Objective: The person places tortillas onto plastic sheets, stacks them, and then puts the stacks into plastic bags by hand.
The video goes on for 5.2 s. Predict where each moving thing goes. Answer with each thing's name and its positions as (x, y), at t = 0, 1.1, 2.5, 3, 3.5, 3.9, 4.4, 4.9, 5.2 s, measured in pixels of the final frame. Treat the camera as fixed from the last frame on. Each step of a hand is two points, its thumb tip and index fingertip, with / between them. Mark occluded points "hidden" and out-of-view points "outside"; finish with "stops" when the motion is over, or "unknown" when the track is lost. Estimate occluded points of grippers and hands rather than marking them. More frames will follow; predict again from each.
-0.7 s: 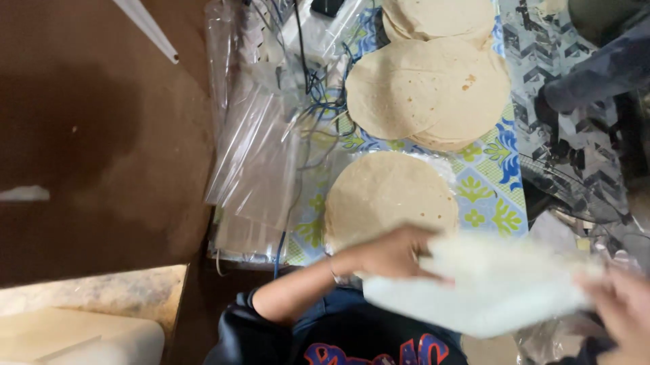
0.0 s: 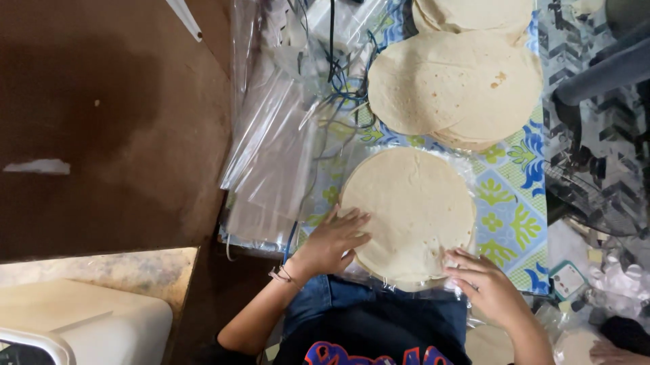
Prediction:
clear plastic sheet: hidden (279, 141) (290, 150) (427, 235) (425, 249) (421, 252) (413, 256) (433, 278) (382, 223)
left hand: (351, 253)/(369, 237) (288, 180)/(288, 160) (251, 157)/(246, 158) (467, 290)/(471, 255) (444, 276)/(443, 268) (426, 256)/(424, 255) (376, 225)/(351, 207) (389, 245)/(398, 235) (203, 186)/(199, 182)
right hand: (456, 283)/(446, 270) (409, 255)/(414, 226) (385, 273)/(385, 240) (461, 270)/(472, 242) (453, 277)/(452, 261) (420, 301)/(462, 268) (474, 309)/(470, 297) (491, 284)/(490, 282) (584, 270)/(581, 272)

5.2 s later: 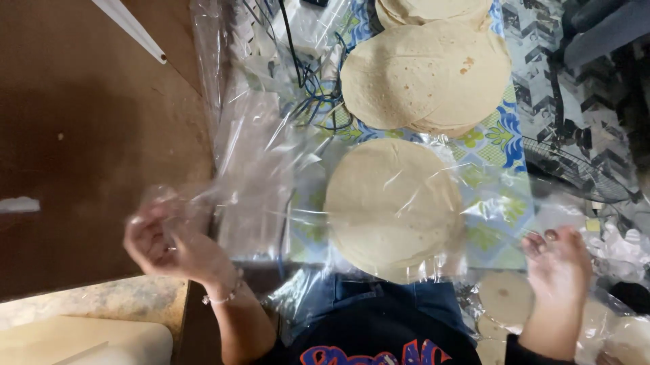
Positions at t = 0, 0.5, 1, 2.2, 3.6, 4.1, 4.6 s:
clear plastic sheet: (355, 218) (349, 190) (332, 188) (315, 196) (340, 187) (346, 172) (316, 179)
left hand: (169, 206)/(164, 203) (309, 197)/(299, 161) (351, 229)/(350, 225) (337, 223)/(326, 228) (371, 18)/(368, 4) (412, 25)/(418, 20) (392, 203)/(396, 181)
right hand: (563, 238)/(560, 241) (541, 276)/(512, 270) (486, 166)/(481, 176) (438, 177)/(458, 165) (394, 232)/(401, 205) (398, 222)/(403, 196) (402, 227)/(404, 198)

